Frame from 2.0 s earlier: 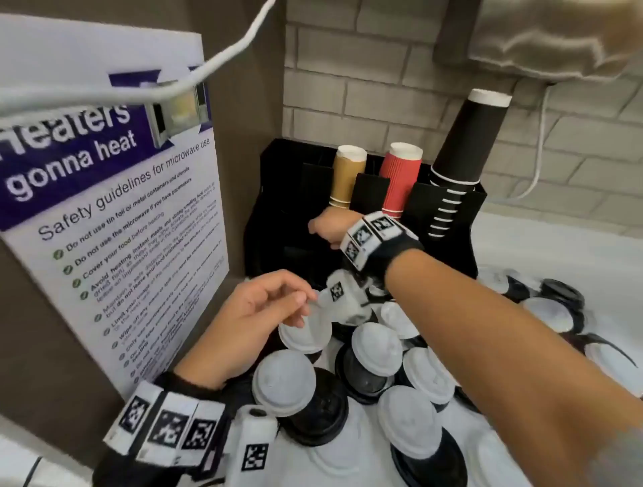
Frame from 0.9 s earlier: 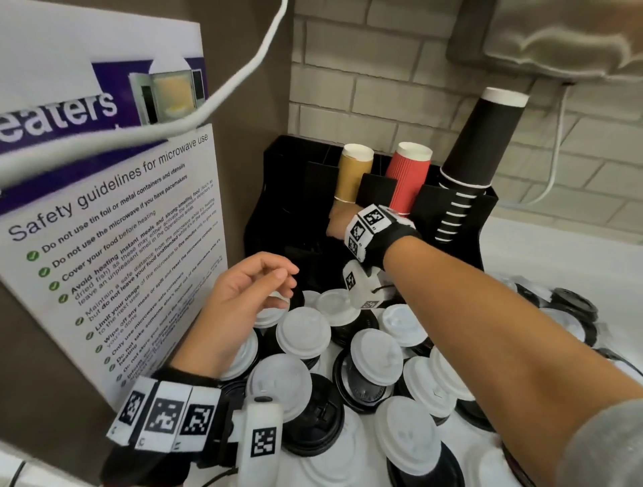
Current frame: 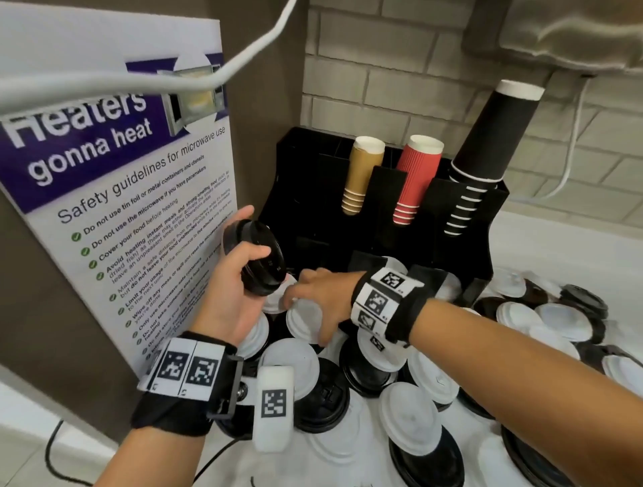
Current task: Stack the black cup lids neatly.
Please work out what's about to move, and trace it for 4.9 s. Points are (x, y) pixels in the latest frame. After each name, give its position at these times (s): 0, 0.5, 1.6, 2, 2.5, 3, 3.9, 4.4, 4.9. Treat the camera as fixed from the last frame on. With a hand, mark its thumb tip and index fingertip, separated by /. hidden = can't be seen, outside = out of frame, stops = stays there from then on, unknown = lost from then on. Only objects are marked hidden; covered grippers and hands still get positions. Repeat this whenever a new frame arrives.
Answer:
stack of black cup lids: (257, 257) (261, 252) (266, 266) (283, 272) (287, 274) (261, 255) (265, 269) (285, 268) (263, 244)
black cup lid: hidden (302, 327) (304, 324) (306, 256) hidden hidden hidden hidden hidden
white cup lid: (290, 365) (290, 365) (290, 365) (290, 365) (290, 365) (274, 364) (309, 336) stops
black cup lid: (320, 397) (320, 397) (320, 397) (320, 397) (320, 397) (320, 397) (323, 279) (298, 266) hidden
black cup lid: (238, 416) (238, 416) (238, 416) (238, 416) (238, 416) (238, 416) (238, 416) (238, 416) (265, 362)
left hand: (266, 248)/(260, 208) (268, 240)/(264, 200) (267, 252)/(272, 221) (285, 247)/(281, 226) (293, 248)/(282, 227) (274, 236)/(263, 212) (267, 239)/(272, 222) (289, 226)/(297, 222) (277, 230)/(275, 197)
right hand: (320, 344)/(285, 306) (325, 334)/(283, 307) (304, 340)/(279, 307) (307, 260)/(300, 230) (299, 286)/(299, 231) (281, 396)/(260, 343) (317, 294)/(311, 249) (295, 283)/(297, 233) (271, 418)/(245, 381)

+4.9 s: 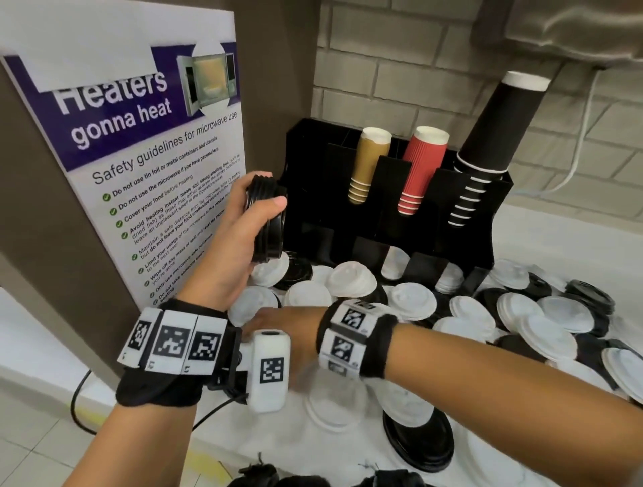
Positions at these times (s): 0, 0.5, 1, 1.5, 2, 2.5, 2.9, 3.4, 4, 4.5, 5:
stack of black cup lids: (267, 218) (244, 224) (276, 253) (254, 232) (255, 226) (257, 226) (258, 225) (257, 223) (287, 249) (266, 232) (261, 218)
black cup lid: (272, 327) (282, 298) (289, 248) hidden hidden hidden hidden hidden hidden hidden hidden
black cup lid: (255, 320) (255, 320) (255, 320) (255, 320) (255, 320) (255, 320) (236, 312) (285, 241) (323, 226) hidden hidden
left hand: (280, 204)/(280, 177) (258, 210)/(252, 181) (279, 219)/(284, 209) (261, 216)/(252, 193) (259, 208)/(254, 182) (274, 227)/(260, 193) (273, 227)/(256, 188) (271, 221)/(260, 187) (297, 234)/(286, 210) (280, 222)/(262, 198) (276, 208)/(256, 180)
right hand: (272, 386)/(249, 352) (288, 322)/(267, 267) (297, 267)/(289, 214) (273, 239)/(266, 250) (252, 330)/(243, 289) (307, 289)/(292, 245) (257, 332)/(238, 292) (286, 263)/(284, 227) (312, 259)/(304, 213) (291, 236)/(295, 224) (264, 283)/(261, 261)

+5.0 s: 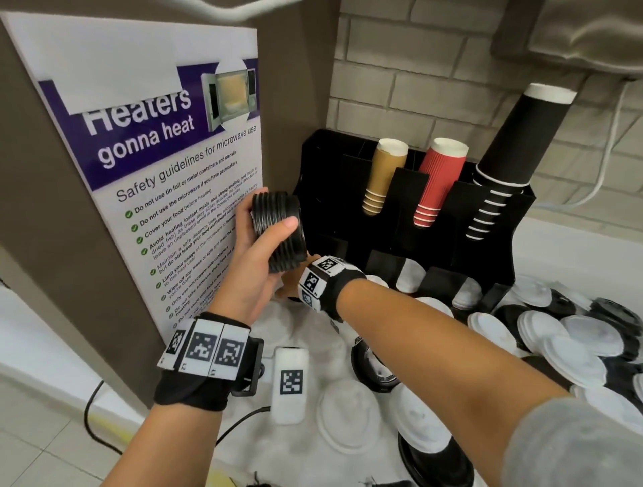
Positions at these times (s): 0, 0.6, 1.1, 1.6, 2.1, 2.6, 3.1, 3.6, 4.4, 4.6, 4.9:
stack of black cup lids: (278, 231) (276, 229) (276, 234) (315, 253) (351, 271) (353, 280) (318, 274) (304, 256) (312, 251) (322, 258) (346, 273)
black cup lid: (297, 287) (290, 285) (298, 267) (356, 254) (389, 277) hidden hidden hidden hidden hidden hidden
white cup lid: (371, 296) (371, 296) (371, 296) (371, 296) (371, 296) (371, 296) (354, 288) (348, 296) (346, 301) (346, 301) hidden
black cup lid: hidden hidden hidden (374, 316) (374, 316) (374, 316) (374, 316) (374, 316) (384, 272) (394, 257) (382, 264)
left hand: (294, 222)/(274, 192) (286, 223)/(269, 191) (287, 226)/(271, 196) (329, 246)/(313, 216) (374, 260)/(351, 230) (368, 275)/(348, 239) (332, 267)/(318, 242) (317, 245)/(308, 229) (324, 241)/(316, 221) (334, 247)/(329, 231) (360, 268)/(353, 237)
right hand: (277, 294)/(274, 271) (303, 312)/(291, 272) (295, 289)/(286, 239) (347, 265)/(347, 227) (372, 294)/(372, 238) (389, 263)/(385, 240) (356, 318)/(366, 270) (352, 302)/(370, 282) (377, 288)/(371, 245) (382, 265)/(381, 230) (387, 279)/(385, 228)

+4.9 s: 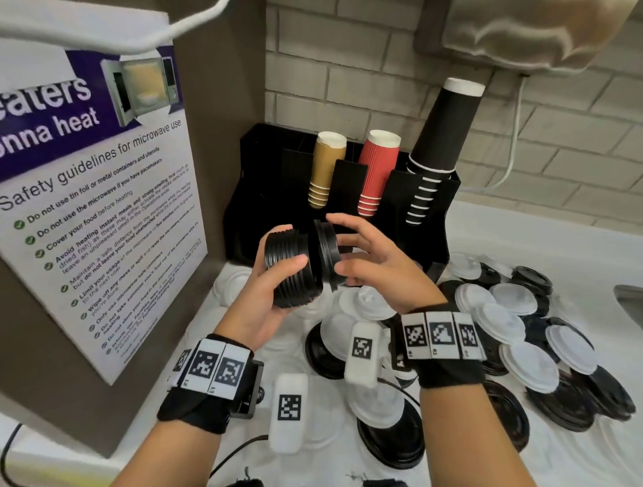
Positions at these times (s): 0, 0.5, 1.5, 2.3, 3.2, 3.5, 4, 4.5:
stack of black cup lids: (292, 267) (300, 279) (267, 272) (280, 276) (305, 285) (284, 275) (285, 278) (297, 278)
black cup lid: (327, 255) (321, 276) hidden hidden hidden hidden hidden hidden
white cup lid: (341, 335) (341, 335) (322, 302) hidden hidden hidden hidden hidden
black cup lid: (328, 353) (328, 353) (328, 353) (337, 272) (329, 283) hidden hidden hidden
white cup lid: (376, 401) (376, 401) (376, 401) (376, 401) (376, 401) (377, 397) (345, 318) (340, 341)
left hand: (304, 261)/(297, 231) (309, 274)/(300, 242) (276, 264)/(263, 235) (293, 270)/(279, 238) (319, 282)/(304, 246) (292, 269)/(279, 238) (296, 273)/(282, 241) (311, 273)/(295, 240)
right hand: (332, 269)/(326, 219) (322, 296)/(318, 240) (325, 339)/(318, 290) (330, 289)/(337, 241) (330, 299)/(337, 239) (358, 409)/(335, 352) (349, 360)/(327, 289) (409, 458)/(341, 395)

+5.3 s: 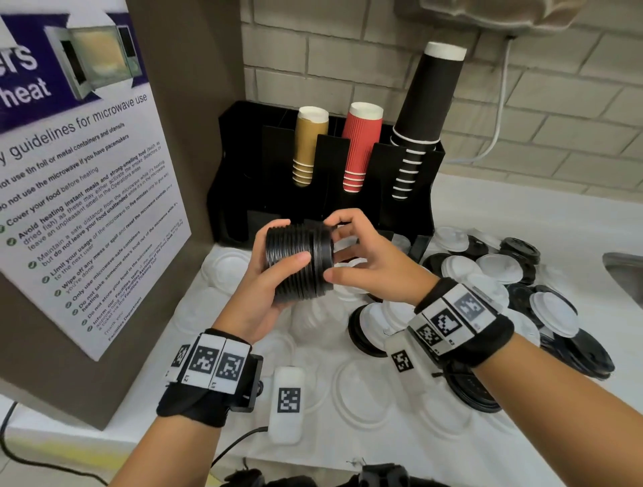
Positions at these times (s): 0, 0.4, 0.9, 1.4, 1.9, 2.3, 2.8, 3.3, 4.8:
stack of black cup lids: (295, 262) (298, 261) (278, 255) (272, 254) (273, 254) (284, 257) (308, 264) (295, 256) (282, 248)
white cup lid: (379, 324) (379, 324) (381, 329) (372, 324) (374, 305) (355, 319) stops
black cup lid: (363, 334) (363, 334) (363, 334) (355, 343) (346, 283) (325, 253) (321, 264) hidden hidden
left hand: (305, 258)/(295, 223) (302, 254)/(296, 223) (247, 237)/(290, 230) (252, 245)/(289, 237) (249, 242)/(290, 234) (254, 236)/(300, 237) (283, 242)/(305, 238) (260, 237)/(305, 235) (251, 233)/(293, 230)
right hand: (323, 273)/(326, 225) (320, 275)/(321, 224) (375, 340)/(356, 294) (374, 351)/(351, 301) (353, 280)/(360, 238) (332, 250)/(344, 201) (311, 266)/(314, 221) (357, 221)/(360, 201) (390, 300)/(383, 269)

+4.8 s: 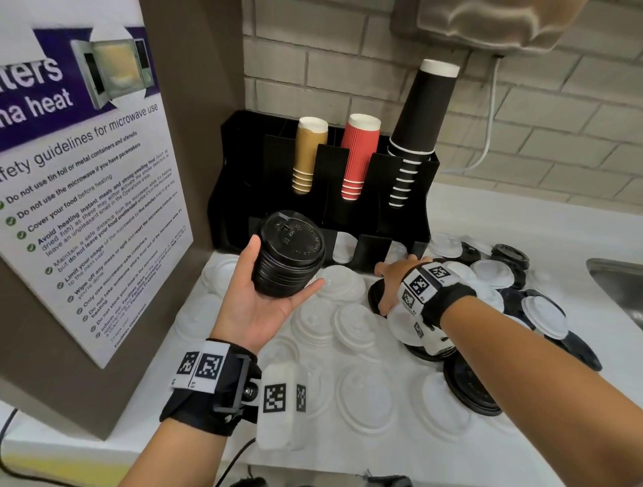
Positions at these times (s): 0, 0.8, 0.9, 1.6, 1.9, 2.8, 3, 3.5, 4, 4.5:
stack of black cup lids: (288, 254) (314, 260) (316, 265) (335, 282) (338, 274) (369, 275) (372, 276) (385, 291) (374, 290) (367, 281)
black cup lid: (382, 297) (361, 236) (351, 249) (349, 266) hidden hidden hidden hidden hidden hidden
black cup lid: (474, 386) (474, 386) (474, 386) (474, 386) (474, 386) (492, 368) (467, 302) (420, 273) hidden hidden
black cup lid: hidden hidden hidden hidden (437, 337) (437, 337) (437, 337) (437, 337) (437, 337) (420, 333)
left hand: (260, 239)/(298, 236) (287, 242)/(327, 246) (290, 244)/(333, 247) (306, 255)/(346, 259) (312, 257)/(346, 254) (341, 257)/(369, 257) (347, 261)/(368, 259) (354, 267)/(380, 271) (353, 268)/(370, 267) (352, 272)/(357, 254)
right hand: (389, 305)/(381, 275) (358, 245)/(371, 211) (349, 260)/(356, 221) (330, 287)/(332, 243) (403, 260)/(401, 240) (478, 385)/(455, 333) (444, 310)/(443, 262) (391, 276)/(380, 248) (403, 255)/(406, 236) (416, 356)/(423, 312)

